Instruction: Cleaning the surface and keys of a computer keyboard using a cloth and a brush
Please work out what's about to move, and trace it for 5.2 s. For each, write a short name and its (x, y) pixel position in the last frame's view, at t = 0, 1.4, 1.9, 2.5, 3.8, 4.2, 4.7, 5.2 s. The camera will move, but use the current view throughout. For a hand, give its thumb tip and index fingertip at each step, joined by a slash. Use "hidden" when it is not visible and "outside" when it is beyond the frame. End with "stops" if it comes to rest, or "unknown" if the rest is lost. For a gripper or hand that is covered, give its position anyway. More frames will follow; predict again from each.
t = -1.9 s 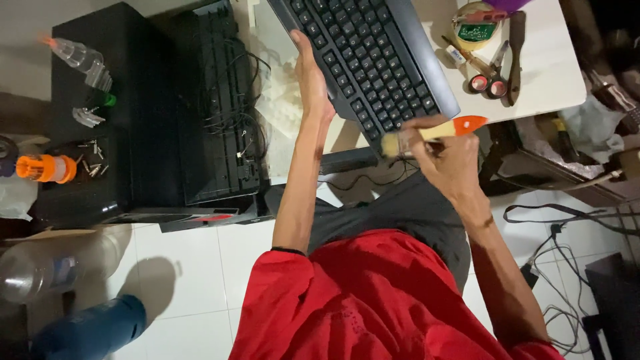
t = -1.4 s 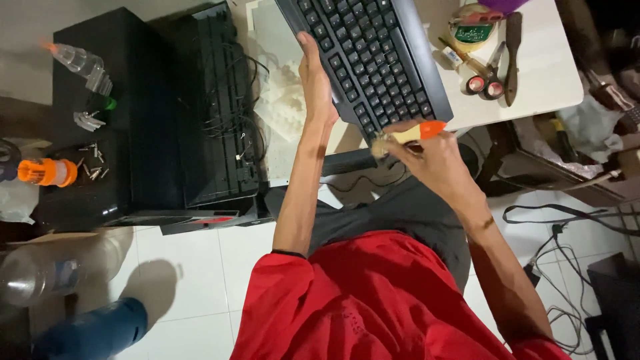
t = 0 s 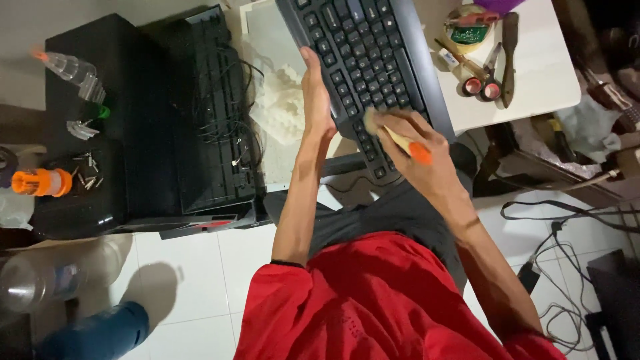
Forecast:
black Lenovo keyboard: (360, 50) (335, 47) (342, 48) (351, 50) (364, 62) (368, 64) (372, 69) (372, 72)
paintbrush with orange-tipped handle: (398, 139) (463, 131) (447, 137) (418, 150) (407, 146) (403, 139) (404, 139) (426, 121)
left hand: (304, 54)/(338, 54) (268, 53)/(296, 47) (279, 56)/(297, 47) (289, 62)/(308, 56) (304, 73)/(317, 69) (311, 74)/(311, 70) (311, 76)/(322, 69) (313, 76)/(319, 73)
right hand: (382, 134)/(379, 116) (437, 127)/(457, 115) (423, 133)/(438, 113) (390, 150)/(397, 136) (373, 143)/(383, 131) (370, 129)/(387, 122) (370, 135)/(379, 126) (396, 118)/(409, 113)

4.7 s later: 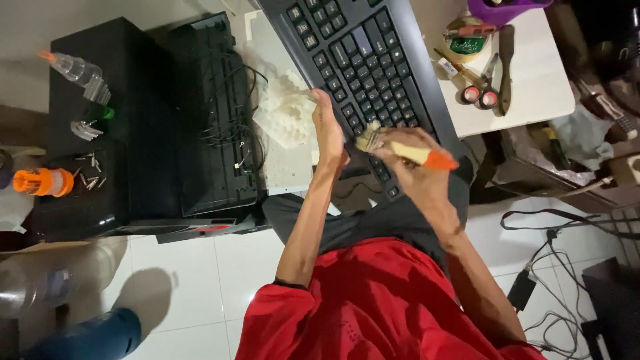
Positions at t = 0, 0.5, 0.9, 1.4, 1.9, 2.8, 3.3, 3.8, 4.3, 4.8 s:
black Lenovo keyboard: (374, 80) (375, 84) (384, 90) (385, 96) (385, 102) (382, 110) (390, 114) (393, 119) (394, 121) (394, 126)
paintbrush with orange-tipped handle: (407, 151) (430, 134) (416, 140) (419, 134) (435, 120) (447, 113) (441, 115) (432, 117) (407, 129) (392, 127)
left hand: (314, 87)/(325, 79) (317, 88)/(322, 84) (323, 98)/(328, 97) (327, 102)/(330, 94) (338, 102)/(336, 105) (327, 97)/(334, 97) (335, 123)/(360, 136) (340, 127)/(366, 135) (338, 131)/(358, 142) (346, 124)/(363, 126)
right hand: (374, 147)/(382, 138) (399, 130)/(412, 126) (385, 137)/(397, 132) (391, 132)/(400, 125) (413, 110)/(422, 105) (426, 101)/(433, 97) (417, 100)/(425, 97) (404, 101)/(413, 98) (378, 122)/(388, 117) (367, 125)/(365, 110)

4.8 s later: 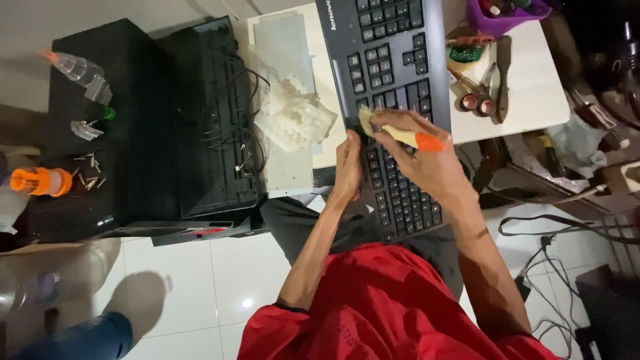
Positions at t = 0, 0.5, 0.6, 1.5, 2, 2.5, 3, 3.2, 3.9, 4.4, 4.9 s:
black Lenovo keyboard: (398, 132) (401, 133) (399, 134) (397, 135) (394, 135) (386, 134) (385, 142) (384, 139) (381, 138) (372, 136) (371, 131)
paintbrush with orange-tipped handle: (401, 133) (405, 109) (402, 110) (395, 114) (395, 133) (409, 130) (402, 116) (413, 108) (421, 95) (420, 107) (422, 114)
left hand: (351, 128)/(367, 131) (350, 134)/(357, 161) (350, 135)/(364, 138) (345, 136)/(365, 140) (340, 133)/(362, 153) (335, 133)/(355, 141) (338, 137)/(345, 139) (336, 134)/(341, 138) (334, 132)/(347, 156) (322, 132)/(339, 140) (324, 128)/(335, 127)
right hand: (376, 131)/(375, 116) (376, 103)/(372, 91) (374, 109)/(373, 100) (374, 105)/(364, 97) (374, 134)/(371, 130) (391, 127)/(386, 122) (385, 112)/(383, 107) (394, 109)/(392, 100) (393, 91)/(390, 82) (401, 109)/(402, 102) (410, 119)/(411, 112)

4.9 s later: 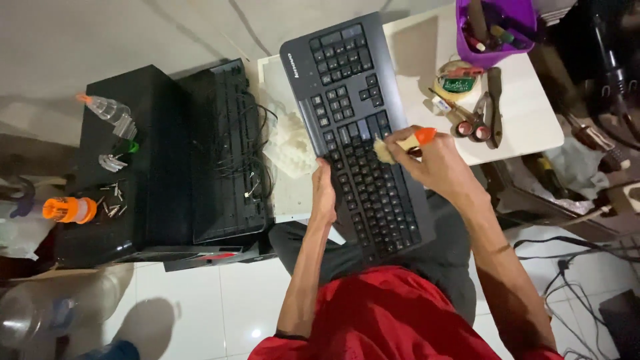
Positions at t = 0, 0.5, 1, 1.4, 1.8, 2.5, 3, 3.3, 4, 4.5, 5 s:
black Lenovo keyboard: (366, 160) (372, 164) (371, 158) (362, 156) (355, 155) (345, 158) (335, 163) (334, 157) (340, 146) (357, 143) (358, 146)
paintbrush with orange-tipped handle: (405, 144) (414, 133) (426, 111) (422, 127) (416, 161) (432, 135) (395, 173) (379, 152) (369, 200) (385, 159) (386, 115)
left hand: (321, 159)/(332, 158) (325, 153)/(328, 161) (326, 154)/(329, 160) (318, 151)/(324, 152) (307, 162)/(333, 160) (300, 152)/(302, 152) (292, 165)/(295, 159) (292, 162)/(299, 153) (292, 133)/(303, 134) (307, 141)/(322, 139) (308, 135)/(323, 140)
right hand: (394, 148)/(395, 142) (392, 131)/(405, 121) (401, 104)/(397, 93) (393, 125)/(398, 121) (408, 169)/(403, 165) (411, 129)/(405, 121) (386, 181)/(384, 174) (352, 156)/(353, 152) (357, 211)/(357, 199) (361, 160)/(364, 154) (363, 115)/(362, 100)

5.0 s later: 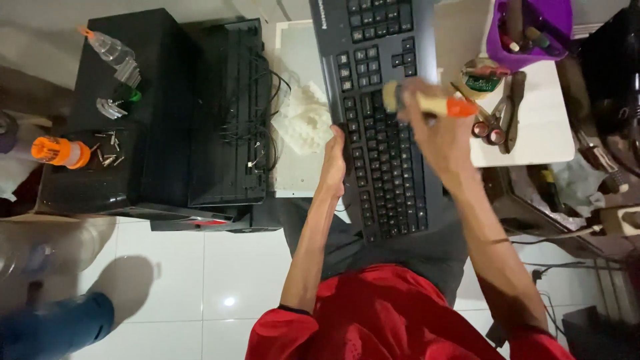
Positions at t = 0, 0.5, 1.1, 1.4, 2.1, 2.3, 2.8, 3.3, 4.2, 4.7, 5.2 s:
black Lenovo keyboard: (386, 132) (383, 129) (371, 117) (349, 94) (343, 99) (337, 99) (360, 135) (352, 138) (309, 151) (301, 126) (305, 131)
paintbrush with orange-tipped handle: (429, 103) (404, 121) (380, 137) (380, 207) (446, 195) (488, 186) (427, 152) (404, 168) (369, 193) (472, 163) (413, 163)
left hand: (341, 111)/(348, 119) (334, 124)/(351, 128) (329, 116)/(330, 116) (295, 92)/(305, 92) (289, 106)/(314, 97) (281, 104)/(299, 90) (317, 106)/(314, 115) (284, 108)/(323, 120) (378, 145)/(365, 157) (357, 176)/(364, 162) (367, 171)/(368, 172)
right hand: (405, 99)/(406, 83) (380, 120)/(379, 115) (354, 130)/(356, 124) (364, 206)/(364, 200) (434, 190)/(433, 179) (470, 176)/(467, 169) (408, 155)/(405, 162) (379, 163)/(393, 173) (355, 192)/(359, 196) (467, 153)/(439, 155) (395, 165)/(391, 152)

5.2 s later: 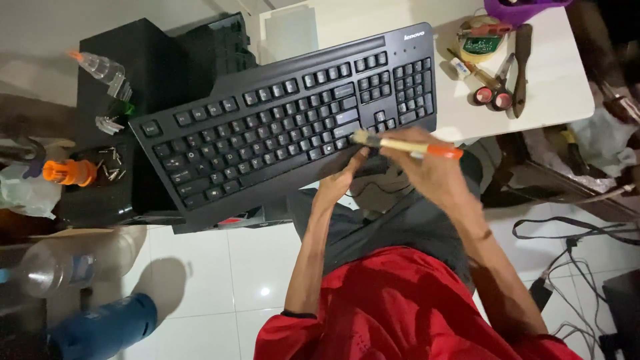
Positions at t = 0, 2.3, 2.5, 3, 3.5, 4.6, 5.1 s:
black Lenovo keyboard: (294, 124) (284, 135) (287, 135) (277, 131) (287, 135) (283, 143) (283, 138)
paintbrush with orange-tipped handle: (405, 146) (416, 128) (401, 143) (464, 131) (425, 137) (415, 128) (427, 122)
left hand: (362, 157)/(365, 157) (356, 166)/(363, 151) (360, 166)/(365, 150) (352, 153)/(349, 146) (363, 157)/(363, 153) (356, 162)/(359, 161) (360, 162)/(359, 159)
right hand: (386, 150)/(380, 136) (395, 126)/(394, 119) (378, 137)/(376, 129) (443, 121)/(436, 118) (404, 129)/(401, 126) (400, 127)/(402, 122) (403, 122)/(399, 117)

